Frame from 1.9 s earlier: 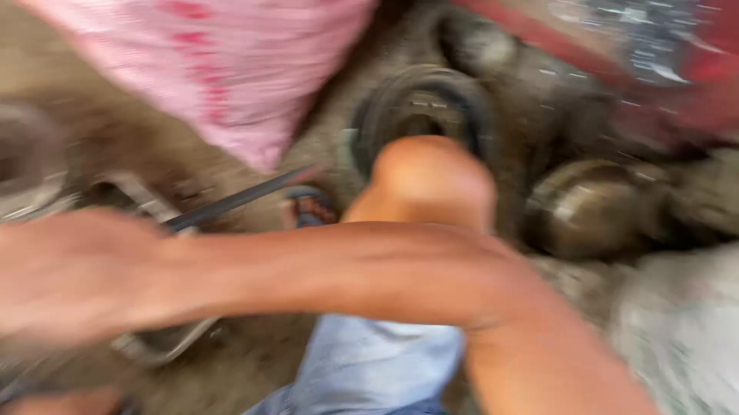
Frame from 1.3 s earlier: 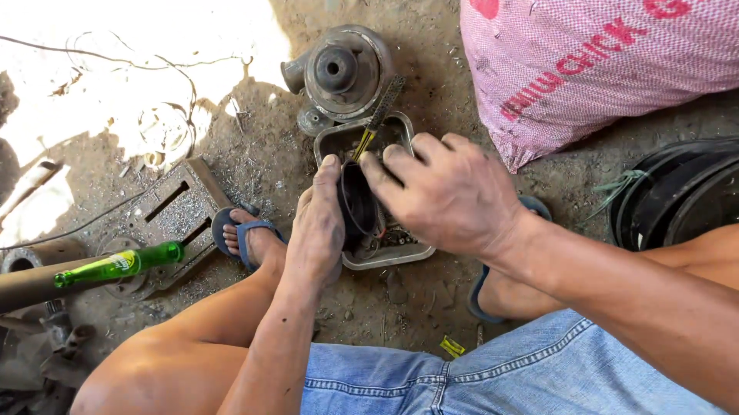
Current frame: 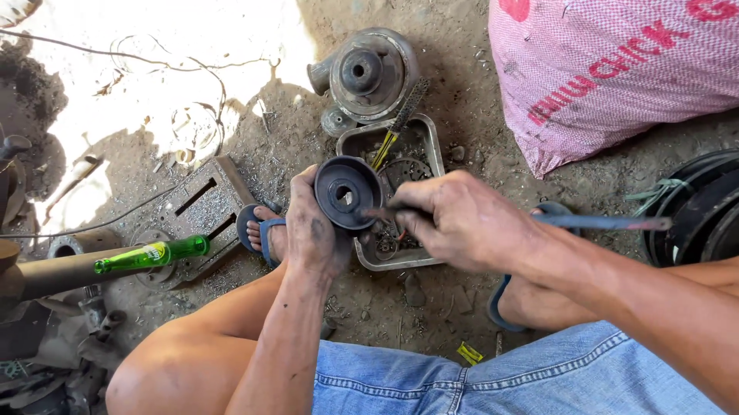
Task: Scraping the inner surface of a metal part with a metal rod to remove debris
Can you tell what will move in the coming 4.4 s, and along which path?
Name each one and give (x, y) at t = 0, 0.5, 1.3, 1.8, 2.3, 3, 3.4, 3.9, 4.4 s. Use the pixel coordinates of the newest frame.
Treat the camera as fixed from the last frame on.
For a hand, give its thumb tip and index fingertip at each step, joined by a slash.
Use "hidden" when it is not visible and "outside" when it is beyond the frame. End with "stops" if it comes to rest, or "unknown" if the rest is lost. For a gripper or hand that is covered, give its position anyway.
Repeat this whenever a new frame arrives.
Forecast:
black cup-shaped metal part: (348, 194) (360, 198) (359, 202) stops
long thin hacksaw blade: (543, 220) (565, 234) (533, 207) (525, 209) (523, 211) (529, 209) (527, 201) (522, 213) (520, 203)
left hand: (319, 167)/(337, 185) (332, 166)/(360, 180) (336, 172)/(365, 185) (333, 171)/(353, 192) (334, 173)/(353, 186) (338, 176)/(354, 178) (341, 175)/(358, 183) (342, 174)/(354, 190) (337, 169)/(360, 184)
right hand: (403, 207)/(387, 210) (411, 207)/(422, 203) (400, 214)/(393, 204) (391, 213)/(391, 208) (393, 217)/(395, 216) (390, 207)/(392, 203) (396, 223)/(389, 212) (391, 233)/(391, 227) (392, 223)/(391, 211)

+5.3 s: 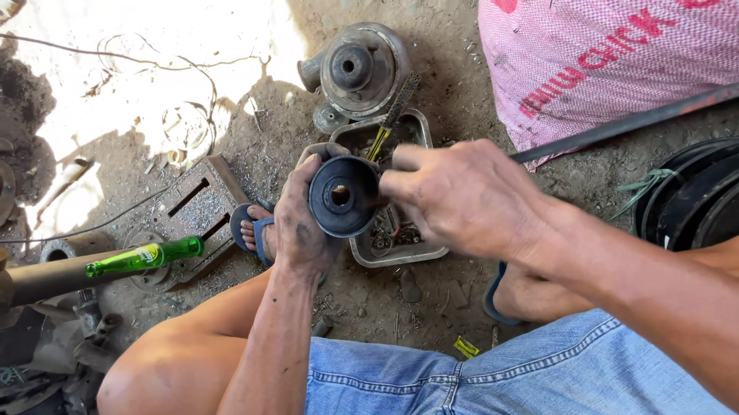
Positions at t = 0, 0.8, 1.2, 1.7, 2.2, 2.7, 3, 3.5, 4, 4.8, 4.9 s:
black cup-shaped metal part: (343, 196) (350, 202) (268, 163) (229, 165) (238, 174) (227, 172) (205, 171) (236, 170) (216, 138) (288, 149) (313, 188)
long thin hacksaw blade: (554, 146) (561, 111) (542, 134) (513, 163) (504, 168) (504, 157) (542, 120) (526, 123) (607, 63) (545, 111) (525, 142)
left hand: (316, 161)/(340, 155) (336, 165)/(358, 166) (240, 163)/(222, 134) (188, 156)/(191, 122) (183, 163)/(220, 149) (171, 158)/(203, 151) (146, 165)/(194, 161) (189, 163)/(211, 163) (220, 129)/(186, 128) (246, 133)/(281, 140) (262, 151)/(314, 162)
right hand: (398, 200)/(405, 201) (399, 204)/(394, 208) (444, 161)/(431, 160) (443, 177)/(441, 191) (444, 163)/(439, 176) (432, 155)/(430, 141) (476, 129)/(469, 144) (433, 147)/(437, 147) (557, 70)/(547, 61) (504, 129)/(493, 106) (492, 157)/(472, 130)

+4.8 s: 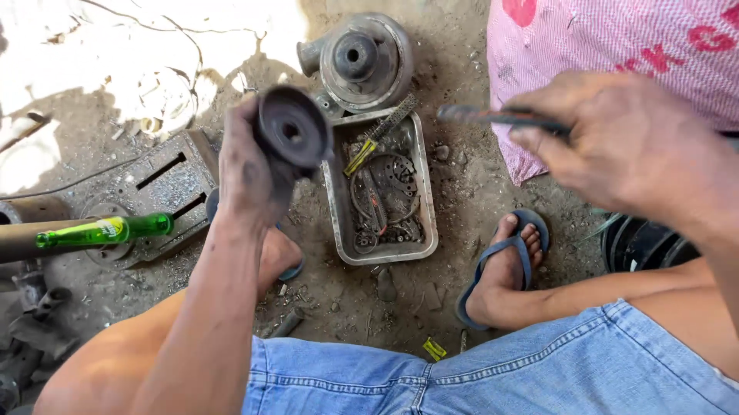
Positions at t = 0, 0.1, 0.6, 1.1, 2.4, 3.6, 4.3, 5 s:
black cup-shaped metal part: (293, 128) (318, 172) (361, 199) (377, 176) (375, 195) (379, 209) (382, 219) (381, 218)
long thin hacksaw blade: (560, 124) (538, 152) (528, 180) (492, 158) (537, 202) (572, 195) (562, 222) (560, 226)
left hand: (251, 105)/(288, 117) (268, 126)/(323, 145) (325, 175)/(358, 164) (336, 156)/(391, 160) (337, 167)/(384, 149) (347, 176)/(400, 170) (359, 180)/(413, 188) (358, 179)/(408, 185)
right hand: (518, 137)/(508, 113) (504, 163)/(485, 134) (478, 197)/(461, 161) (464, 164)/(440, 131) (452, 240)/(376, 205) (441, 240)/(386, 210) (415, 240)/(370, 240) (411, 232)/(368, 224)

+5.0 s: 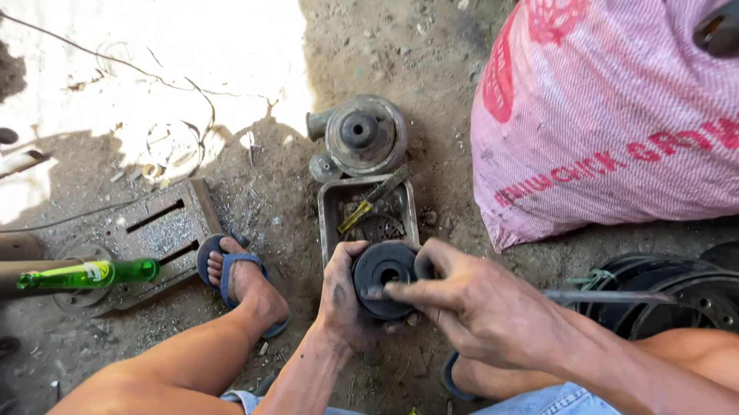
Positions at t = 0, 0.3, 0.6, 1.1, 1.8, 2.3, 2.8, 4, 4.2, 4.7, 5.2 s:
black cup-shaped metal part: (387, 279) (383, 277) (381, 272) (379, 257) (386, 254) (383, 261) (382, 255) (379, 257) stops
long thin hacksaw blade: (547, 296) (547, 297) (557, 300) (551, 309) (561, 314) (564, 308) (565, 309) (561, 306) (555, 304) (544, 315) (545, 311)
left hand: (368, 242)/(412, 250) (363, 241)/(417, 246) (356, 238)/(409, 238) (343, 225)/(398, 218) (353, 224)/(413, 221) (348, 229)/(389, 240) (366, 243)/(386, 220) (381, 261)/(364, 223) (347, 228)/(392, 214) (344, 227)/(386, 217) (388, 267)/(351, 225)
right hand: (418, 295)/(380, 285) (420, 297)/(383, 287) (433, 293)/(386, 273) (432, 295)/(385, 265) (442, 287)/(389, 255) (427, 283)/(385, 248) (426, 281)/(385, 245) (421, 274)/(387, 242) (425, 283)/(382, 250) (412, 294)/(374, 267) (413, 287)/(375, 260)

